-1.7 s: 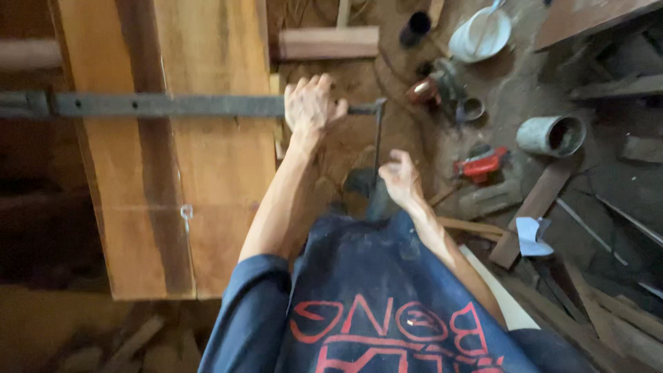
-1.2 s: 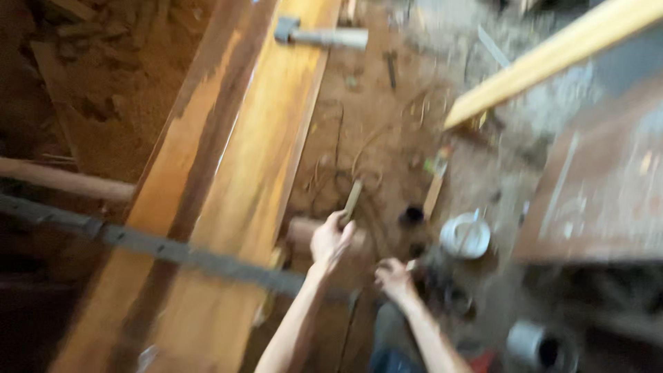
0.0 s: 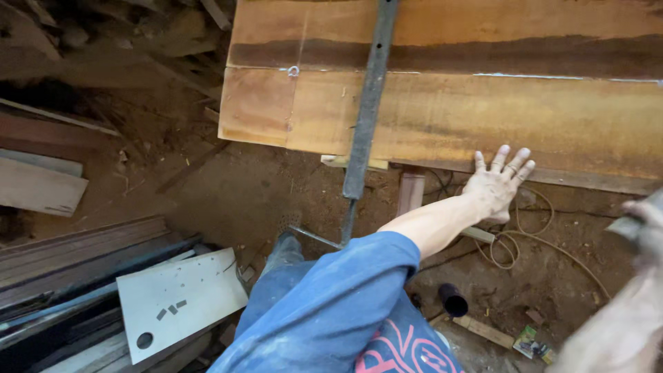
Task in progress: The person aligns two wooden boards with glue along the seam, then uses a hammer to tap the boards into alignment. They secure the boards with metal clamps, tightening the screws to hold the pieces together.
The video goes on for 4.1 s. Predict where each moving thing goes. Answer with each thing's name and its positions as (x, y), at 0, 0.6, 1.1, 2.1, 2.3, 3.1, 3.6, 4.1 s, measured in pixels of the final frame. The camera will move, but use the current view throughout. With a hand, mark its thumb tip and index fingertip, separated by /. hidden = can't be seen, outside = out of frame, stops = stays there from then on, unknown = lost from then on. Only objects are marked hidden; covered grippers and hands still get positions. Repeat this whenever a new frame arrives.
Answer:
hatchet with wooden handle: hidden (388, 253) (261, 110) (294, 47) (302, 68) (297, 77) (301, 73) (311, 84)
left hand: (505, 217)/(532, 160) (372, 161)/(383, 147) (289, 152)/(313, 100) (309, 138)/(322, 119) (310, 136)/(323, 118) (233, 67)/(243, 79) (246, 68)/(252, 82) (246, 71)/(249, 75)

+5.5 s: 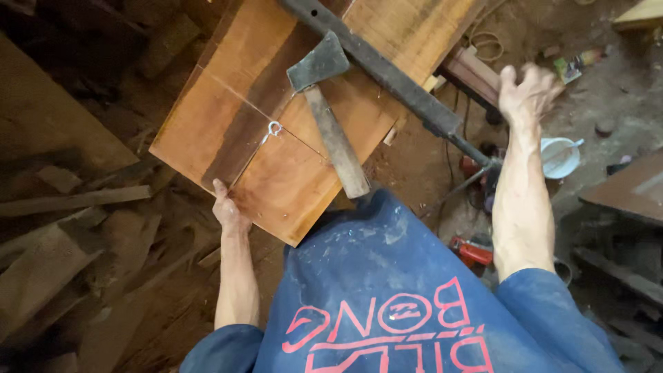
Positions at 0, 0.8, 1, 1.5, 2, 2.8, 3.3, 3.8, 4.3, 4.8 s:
left hand: (216, 179)/(232, 174) (223, 179)/(235, 177) (226, 175)/(238, 177) (228, 177)/(240, 177) (231, 176)/(240, 179) (233, 174)/(241, 181) (230, 172)/(234, 173) (233, 188)/(230, 200) (284, 172)/(273, 170) (313, 174)/(304, 171)
right hand: (507, 64)/(519, 65) (400, 183)/(406, 183) (302, 212)/(312, 197) (306, 211)/(303, 209) (308, 203)/(308, 204) (311, 205)/(310, 208) (343, 207)/(352, 206) (332, 160)/(348, 141) (336, 158)/(350, 141) (358, 164)/(367, 153)

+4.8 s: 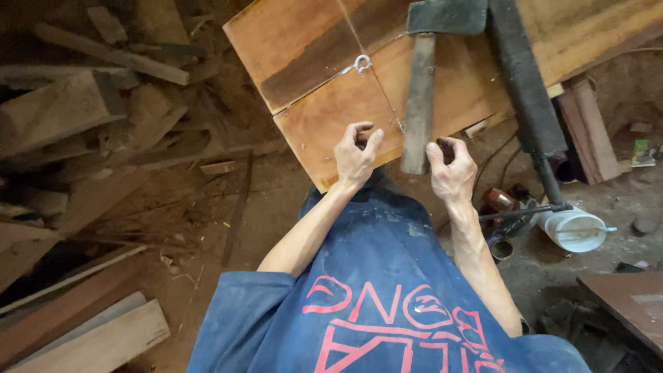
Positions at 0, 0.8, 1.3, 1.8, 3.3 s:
hatchet with wooden handle: (422, 70) (422, 70) (443, 71) outside (615, 21)
left hand: (380, 132)/(370, 125) (396, 140)/(384, 128) (419, 122)/(425, 114) (371, 134)/(371, 129) (379, 149)/(375, 142)
right hand: (431, 143)/(443, 137) (429, 148)/(436, 141) (444, 157)/(452, 138) (609, 37)/(612, 42) (423, 158)/(427, 159)

